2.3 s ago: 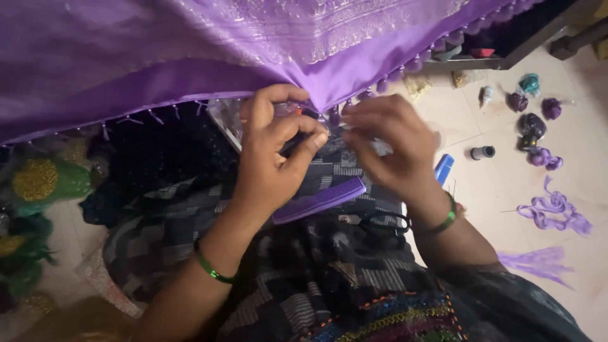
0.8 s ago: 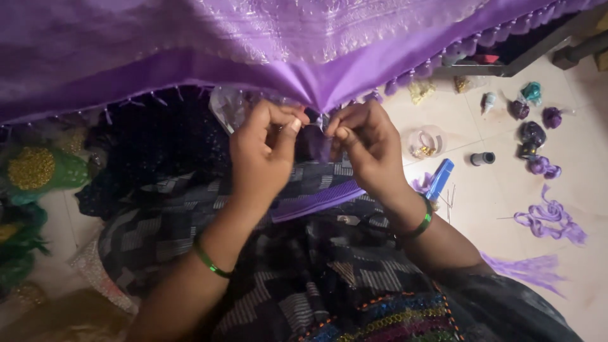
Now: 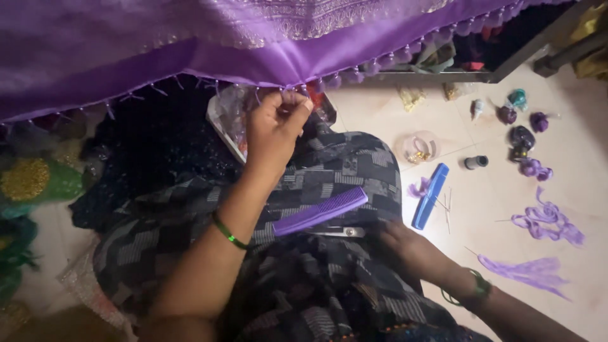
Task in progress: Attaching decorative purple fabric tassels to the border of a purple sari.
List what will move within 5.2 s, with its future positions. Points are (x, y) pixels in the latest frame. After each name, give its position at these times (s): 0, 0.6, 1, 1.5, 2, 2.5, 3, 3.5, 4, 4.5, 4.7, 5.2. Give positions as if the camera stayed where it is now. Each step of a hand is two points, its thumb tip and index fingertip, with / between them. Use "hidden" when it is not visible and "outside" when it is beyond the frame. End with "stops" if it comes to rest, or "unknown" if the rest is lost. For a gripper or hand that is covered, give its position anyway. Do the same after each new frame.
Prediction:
black-handled scissors: (350, 232) (376, 188) (359, 161) (360, 160) (393, 145) (372, 116) (363, 111) (354, 159) (334, 182) (337, 178) (332, 187) (343, 195)
purple silk thread bundle: (306, 128) hidden hidden hidden hidden (290, 133) (287, 140) (188, 196) (207, 211) (185, 251) stops
purple sari: (261, 36) (248, 38) (249, 40) (253, 40) (253, 33) (250, 30) (249, 37) (267, 72) stops
left hand: (309, 105)/(307, 106) (287, 106)/(285, 106) (285, 114)/(283, 116) (283, 114)/(282, 112) (295, 87)/(299, 83) (294, 106)/(300, 104) (296, 108)/(300, 110) (172, 179)/(187, 178) (221, 201)/(213, 180) (330, 174)/(327, 170) (308, 156)/(308, 156) (296, 156)/(296, 153)
right hand: (387, 258)/(377, 235) (407, 231)/(409, 229) (389, 207)/(393, 200) (386, 206)/(393, 202) (413, 193)/(426, 173) (399, 163)/(418, 137) (392, 151)/(403, 127) (389, 188)/(389, 170) (374, 201)/(365, 180) (367, 193)/(362, 177) (370, 203)/(357, 180) (376, 199)/(359, 184)

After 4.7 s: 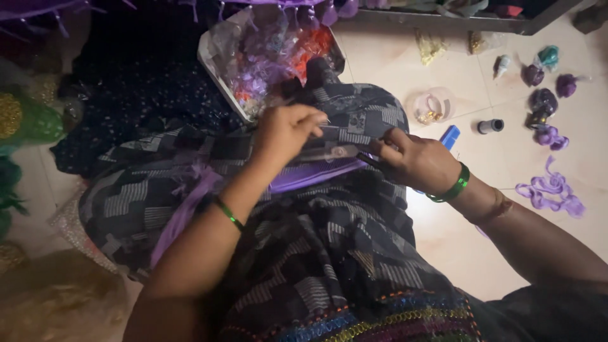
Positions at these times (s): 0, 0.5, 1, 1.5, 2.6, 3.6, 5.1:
black-handled scissors: (346, 152) (355, 162) (356, 169) stops
purple silk thread bundle: (185, 209) (185, 209) (185, 209) (185, 209) (185, 209) (89, 287) hidden
purple sari: (275, 4) (275, 4) (275, 4) outside hidden outside outside
left hand: (322, 117)/(321, 117) (309, 115)/(309, 112) (316, 132)/(312, 113) (317, 15)/(318, 5) (118, 239)/(114, 237) outside/(39, 338) (317, 155)/(325, 131)
right hand: (385, 172)/(374, 147) (390, 168)/(372, 152) (362, 141)/(360, 134) (339, 98)/(336, 74) (340, 134)/(338, 130) (257, 145)/(255, 144) (343, 153)/(335, 145)

